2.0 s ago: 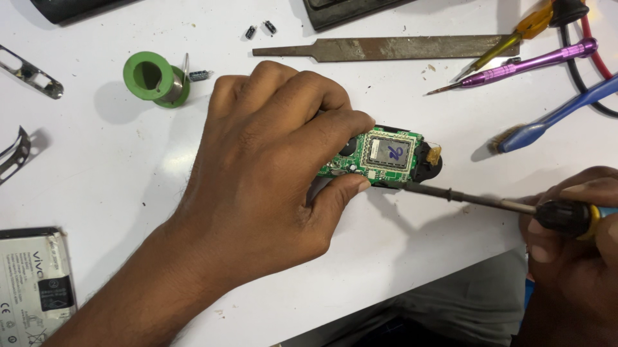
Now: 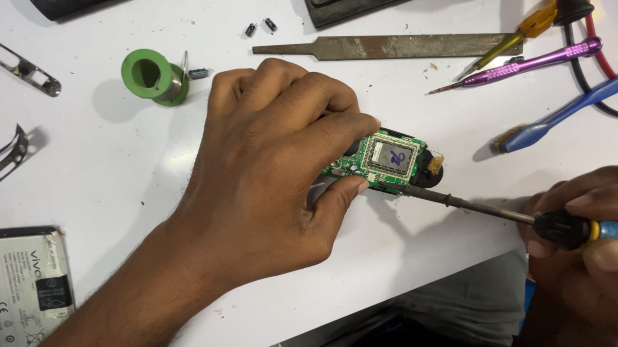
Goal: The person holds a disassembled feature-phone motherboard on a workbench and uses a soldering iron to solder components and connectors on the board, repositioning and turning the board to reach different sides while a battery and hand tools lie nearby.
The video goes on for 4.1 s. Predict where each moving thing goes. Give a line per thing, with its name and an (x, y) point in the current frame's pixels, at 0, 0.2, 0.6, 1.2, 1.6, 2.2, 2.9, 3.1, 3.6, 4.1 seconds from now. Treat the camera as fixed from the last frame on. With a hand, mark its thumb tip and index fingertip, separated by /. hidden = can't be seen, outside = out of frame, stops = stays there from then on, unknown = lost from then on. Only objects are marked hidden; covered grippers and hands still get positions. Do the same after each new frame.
blue and yellow soldering iron: (550, 226) (551, 225) (550, 224) (551, 224) (550, 222) (562, 220) (551, 226) stops
right hand: (563, 234)/(564, 205) (566, 232)/(565, 205) (555, 225)/(569, 206) (537, 221)/(567, 205) (562, 222)/(565, 199) (560, 212)/(572, 201) (545, 219)/(564, 202) (569, 217)/(568, 197) (543, 214)/(565, 203) (544, 214)/(564, 200)

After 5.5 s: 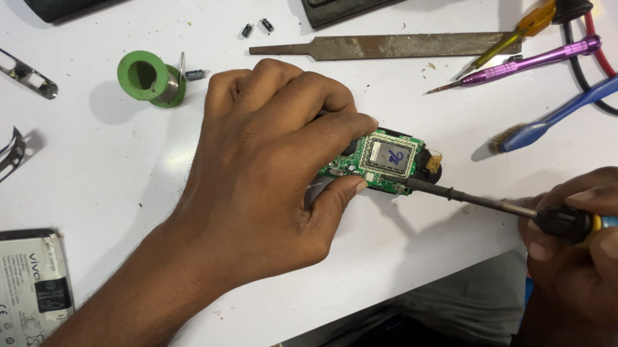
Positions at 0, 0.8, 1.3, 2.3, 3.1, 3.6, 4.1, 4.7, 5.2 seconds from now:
green phone motherboard: (351, 159) (351, 159) (350, 160) (346, 147) (347, 143) (342, 146) (340, 143) (338, 143) (341, 147)
blue and yellow soldering iron: (550, 220) (551, 224) (549, 223) (600, 158) (538, 127) (533, 132) (521, 149) (599, 146) (598, 138)
left hand: (358, 192)/(369, 141) (358, 193)/(369, 142) (358, 192)/(369, 141) (356, 187)/(351, 123) (367, 179)/(331, 116) (348, 173)/(320, 83) (358, 170)/(320, 77) (363, 184)/(322, 85) (353, 183)/(328, 125)
right hand: (549, 213)/(566, 205) (537, 216)/(564, 203) (537, 214)/(567, 204) outside (546, 146)/(556, 123) (544, 156)/(540, 124) (560, 162)/(541, 132) outside/(614, 154) outside

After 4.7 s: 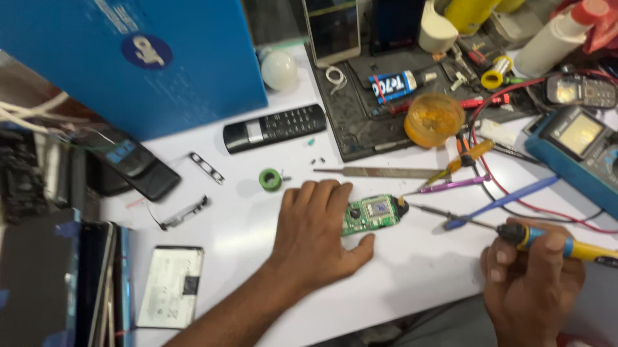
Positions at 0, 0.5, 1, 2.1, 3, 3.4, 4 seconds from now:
blue and yellow soldering iron: (510, 232) (500, 225) (516, 252) (510, 252) (506, 254) stops
left hand: (368, 241)/(347, 187) (363, 241)/(350, 207) (363, 241)/(351, 207) (362, 243)/(352, 200) (360, 240)/(354, 198) (361, 240)/(355, 206) (358, 239)/(352, 202)
right hand: (558, 241)/(521, 238) (514, 242)/(517, 227) (546, 261)/(527, 247) (538, 259)/(523, 246) (534, 259)/(516, 251) stops

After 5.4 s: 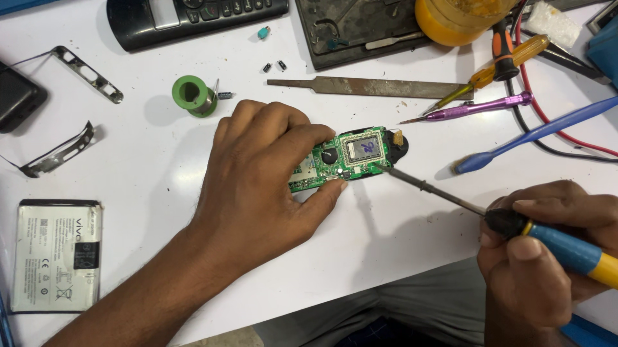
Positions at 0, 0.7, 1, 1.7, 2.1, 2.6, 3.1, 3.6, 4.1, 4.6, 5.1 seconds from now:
green phone motherboard: (327, 160) (327, 166) (328, 161) (329, 164) (334, 149) (308, 137) (329, 163) (360, 193) (371, 169) (373, 166) (353, 157)
blue and yellow soldering iron: (501, 221) (529, 210) (526, 210) (526, 209) (603, 191) (584, 196) (581, 194) (584, 195) (580, 197) (562, 195) (558, 198)
small dark blue capacitor: hidden hidden hidden hidden hidden hidden hidden hidden (391, 176) (376, 176) (362, 175)
left hand: (337, 188)/(327, 141) (341, 192)/(347, 143) (348, 191)/(364, 157) (347, 188)/(363, 152) (324, 155)/(327, 137) (304, 161)/(317, 116) (309, 189)/(317, 123) (339, 225)/(379, 153) (357, 180)/(356, 143) (370, 175)/(351, 155) (331, 183)/(349, 136)
right hand: (529, 217)/(531, 205) (545, 214)/(551, 217) (548, 216)/(548, 216) (568, 224)/(555, 215) (608, 229)/(554, 217) (611, 236)/(548, 214) (608, 230)/(548, 211) (607, 232)/(547, 213) (608, 232)/(547, 211) (595, 219)/(558, 191) (594, 222)/(548, 202)

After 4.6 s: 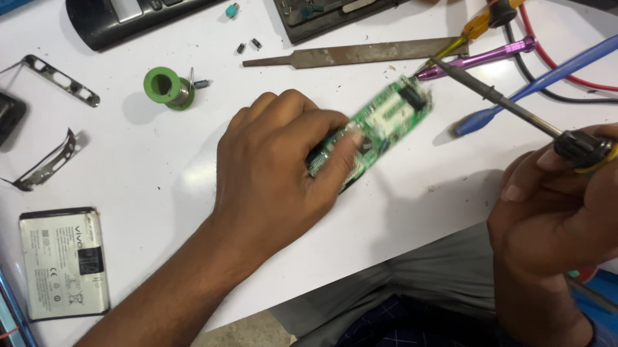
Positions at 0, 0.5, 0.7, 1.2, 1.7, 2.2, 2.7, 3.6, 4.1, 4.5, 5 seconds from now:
green phone motherboard: (365, 140) (341, 133) (344, 138) (335, 153) (331, 153) (332, 154) (332, 157) (335, 164) (335, 158) stops
blue and yellow soldering iron: (576, 147) (571, 150) (575, 151) (530, 203) (514, 213) (512, 212) (510, 211) (500, 215) (529, 206) (510, 207) (505, 206)
small dark blue capacitor: (368, 149) (354, 151) (363, 141) (350, 145) (346, 146) stops
left hand: (362, 149)/(342, 131) (324, 163)/(334, 110) (348, 180)/(327, 110) (366, 190)/(319, 123) (334, 182)/(327, 109) (332, 182)/(328, 108) (332, 186)/(344, 126) (334, 188)/(347, 146) (333, 187)/(341, 149) stops
right hand: (615, 168)/(571, 143) (614, 172)/(561, 156) (613, 176)/(555, 166) (522, 194)/(541, 199) (529, 245)/(544, 194) (524, 230)/(534, 193) (509, 232)/(538, 193) (511, 229)/(520, 203) (527, 232)/(544, 189) (525, 227)/(538, 176) (518, 220)/(534, 182)

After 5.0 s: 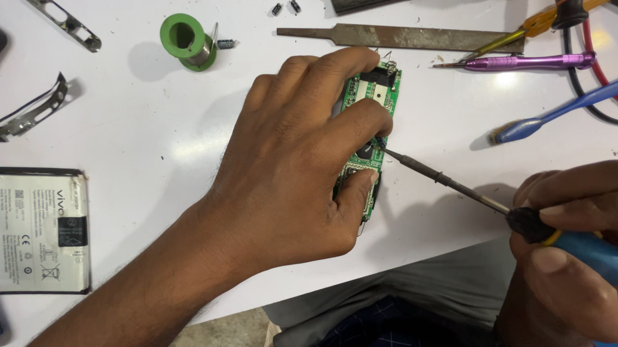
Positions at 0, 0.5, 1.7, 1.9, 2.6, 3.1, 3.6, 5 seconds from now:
green phone motherboard: (365, 149) (363, 149) (362, 146) (362, 146) (362, 146) (364, 148) (346, 160) (333, 143)
blue and yellow soldering iron: (524, 222) (522, 221) (540, 222) (542, 218) (534, 207) (584, 186) (592, 184) (585, 185)
small dark blue capacitor: (380, 142) (372, 141) (329, 81) (325, 73) (271, 38) (223, 7) stops
left hand: (358, 181)/(377, 140) (356, 179)/(372, 140) (317, 92)/(310, 85) (315, 82)/(305, 81) (264, 31)/outside (330, 170)/(353, 151) (338, 183)/(352, 160) (337, 153)/(324, 126)
right hand: (538, 238)/(558, 201) (537, 227)/(554, 204) (514, 225)/(566, 214) (520, 210)/(568, 220) (529, 199)/(567, 218) (573, 179)/(573, 176) (604, 184)/(574, 176) outside/(559, 184)

